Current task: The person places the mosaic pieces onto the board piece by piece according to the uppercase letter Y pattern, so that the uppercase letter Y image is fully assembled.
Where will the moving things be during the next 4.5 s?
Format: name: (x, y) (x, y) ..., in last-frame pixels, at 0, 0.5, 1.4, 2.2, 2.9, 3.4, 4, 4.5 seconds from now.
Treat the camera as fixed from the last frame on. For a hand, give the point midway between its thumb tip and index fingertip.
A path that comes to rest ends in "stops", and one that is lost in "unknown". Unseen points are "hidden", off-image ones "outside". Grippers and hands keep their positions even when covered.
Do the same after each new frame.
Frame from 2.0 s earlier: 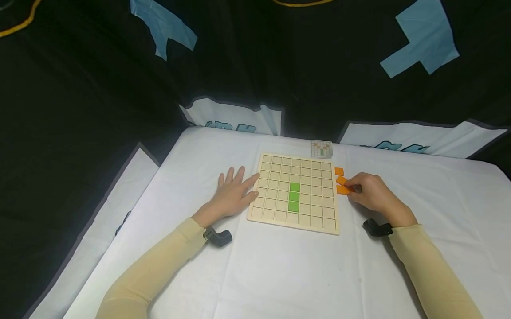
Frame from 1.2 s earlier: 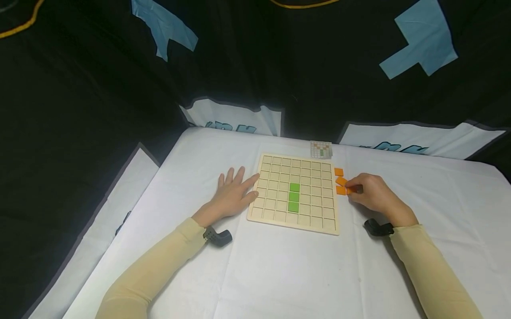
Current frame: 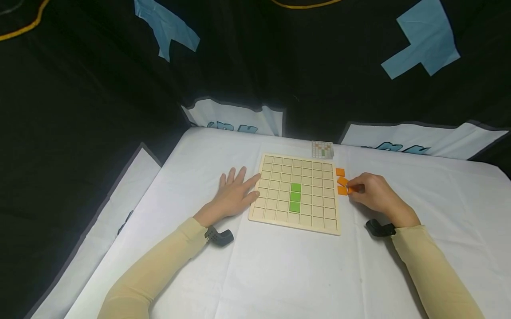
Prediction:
orange square mosaic tile: (350, 190) (349, 190) (336, 185) (315, 176) (294, 171) (285, 172) stops
right hand: (341, 190) (341, 190) (327, 185) (306, 178) (291, 173) (281, 177) stops

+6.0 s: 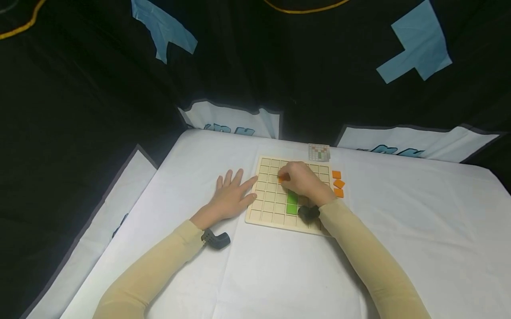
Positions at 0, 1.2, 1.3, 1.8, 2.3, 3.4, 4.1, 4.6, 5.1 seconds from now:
right hand: (274, 179) (315, 181) (318, 183) (328, 190) stops

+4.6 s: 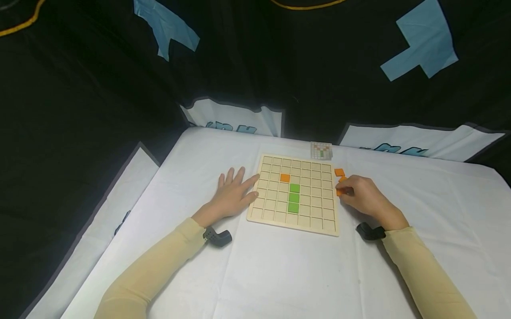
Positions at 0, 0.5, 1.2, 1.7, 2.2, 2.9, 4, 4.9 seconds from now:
orange square mosaic tile: (339, 192) (340, 191) (336, 187) (326, 181) (315, 175) (296, 168) (276, 167) (274, 169)
right hand: (332, 192) (333, 191) (328, 187) (318, 180) (307, 173) (289, 169) (269, 169) (269, 170)

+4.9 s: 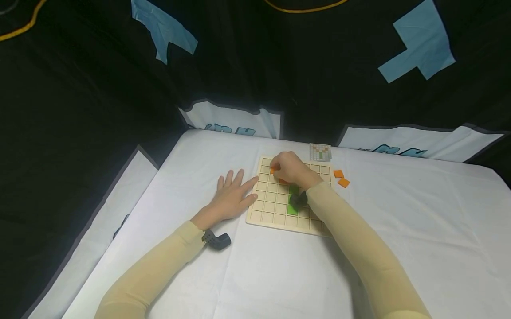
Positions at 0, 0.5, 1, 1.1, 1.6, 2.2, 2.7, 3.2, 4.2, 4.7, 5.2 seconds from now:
right hand: (268, 172) (268, 173) (269, 174) (269, 174) (268, 173) (273, 165) (299, 163) (323, 169) (332, 179) stops

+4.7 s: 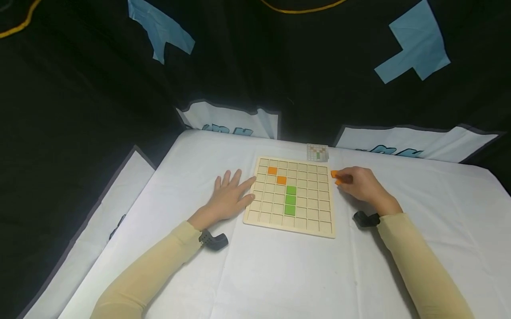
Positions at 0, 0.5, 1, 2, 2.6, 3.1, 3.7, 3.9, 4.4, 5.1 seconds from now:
orange square mosaic tile: (339, 182) (339, 182) (339, 183) (341, 185) (340, 186) (338, 187) (333, 185) (330, 185) (318, 183) (303, 182)
right hand: (330, 180) (331, 181) (330, 182) (331, 187) (331, 187) (329, 186) (325, 185) (322, 184) (310, 181) (296, 181)

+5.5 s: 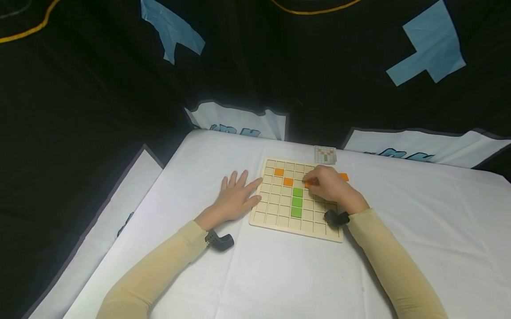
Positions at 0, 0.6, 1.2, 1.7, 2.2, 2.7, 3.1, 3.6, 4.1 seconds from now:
right hand: (301, 183) (301, 185) (301, 185) (301, 185) (300, 183) (321, 172) (331, 170) (333, 173) (334, 176)

